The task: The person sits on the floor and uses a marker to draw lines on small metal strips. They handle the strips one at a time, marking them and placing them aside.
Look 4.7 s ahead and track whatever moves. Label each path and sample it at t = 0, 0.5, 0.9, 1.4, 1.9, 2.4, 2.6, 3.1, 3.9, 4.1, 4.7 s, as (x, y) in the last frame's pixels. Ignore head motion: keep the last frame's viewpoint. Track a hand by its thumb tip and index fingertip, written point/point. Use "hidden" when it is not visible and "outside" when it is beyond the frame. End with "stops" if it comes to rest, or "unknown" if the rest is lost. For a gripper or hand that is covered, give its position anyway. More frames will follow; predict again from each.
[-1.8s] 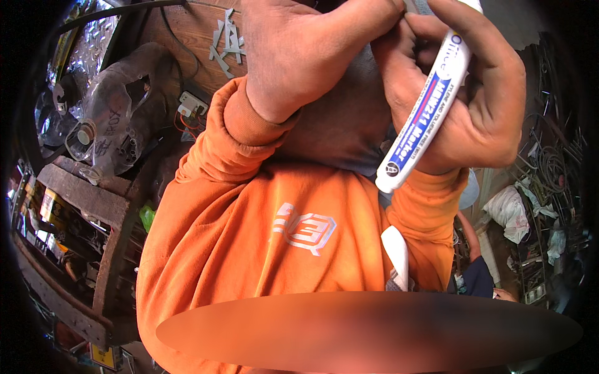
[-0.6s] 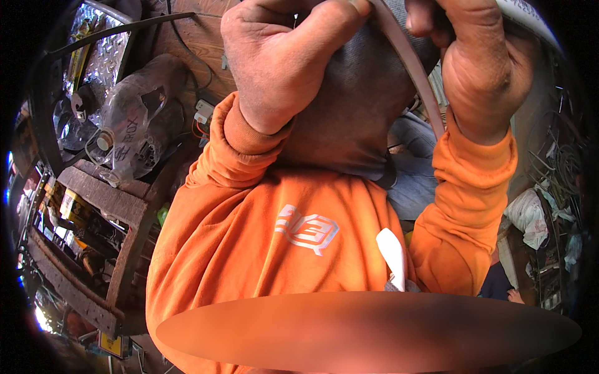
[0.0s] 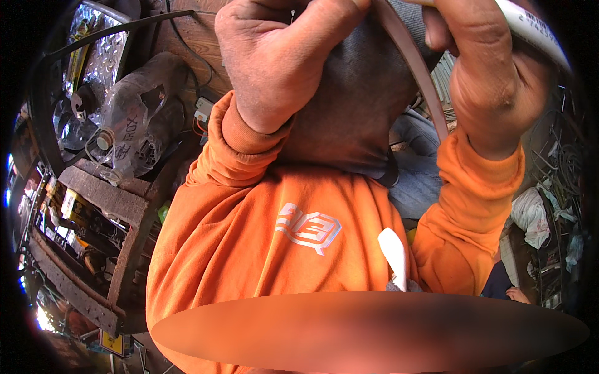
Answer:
white marker pen with blue label: (519, 21) (513, 45) (518, 91) (449, 114) (452, 111) (454, 110) (457, 113) (458, 111) (430, 99) (429, 98) (518, 58)
long narrow grey metal strip: (412, 58) (414, 62) (418, 67) (404, 56) (406, 55) (407, 59) (409, 60) (409, 60) (381, 39) (379, 39) (420, 75)
left hand: (344, 0)/(347, 6) outside/(343, 4) outside/(347, 4) outside (353, 9)/(348, 9) (351, 5)/(349, 8) (352, 4)/(346, 8) outside (363, 3)/outside (362, 2)/(366, 1) (364, 6)/(359, 7)
right hand: outside outside (456, 42)/(452, 24) (396, 75)/(442, 42) (398, 70)/(443, 40) (398, 71)/(448, 39) (398, 73)/(449, 41) (404, 49)/(452, 27) (384, 31)/(438, 9) (383, 31)/(436, 6) (488, 25)/outside

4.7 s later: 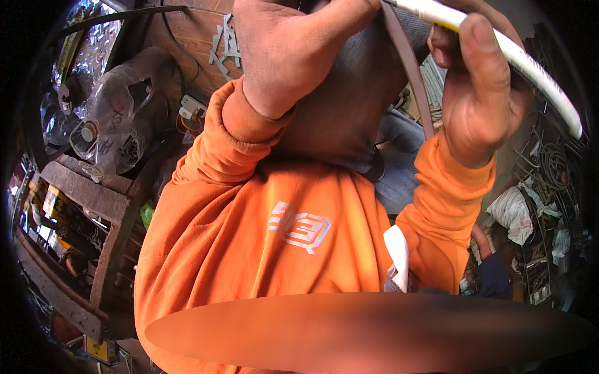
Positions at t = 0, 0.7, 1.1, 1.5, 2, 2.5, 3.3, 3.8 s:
white marker pen with blue label: (501, 45) (487, 10) (490, 13) (487, 12) (482, 9) (481, 8) (479, 6) (488, 38)
long narrow grey metal strip: (411, 65) (407, 52) (410, 49) (409, 47) (406, 45) (403, 44) (404, 49) (407, 61)
left hand: (363, 1)/(357, 2) (366, 6)/(358, 5) (372, 10)/(364, 9) (379, 9)/(372, 9) (377, 11)/(371, 9) (369, 10)/(363, 9) (366, 6)/(360, 6) (360, 4)/(352, 3)
right hand: (476, 17)/outside outside outside outside outside outside outside (442, 11)/outside

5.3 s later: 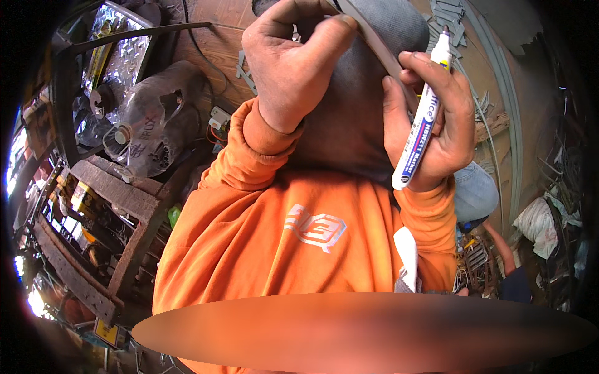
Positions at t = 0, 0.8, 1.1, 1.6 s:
white marker pen with blue label: (427, 108) (426, 93) stops
long narrow grey metal strip: (387, 60) (383, 40) stops
left hand: (339, 21)/(335, 22) (347, 9)/(331, 2) (334, 10)/outside (327, 10)/outside
right hand: (396, 81)/(410, 55) (393, 66)/(408, 36) (389, 72)/(405, 40) (392, 71)/(410, 40)

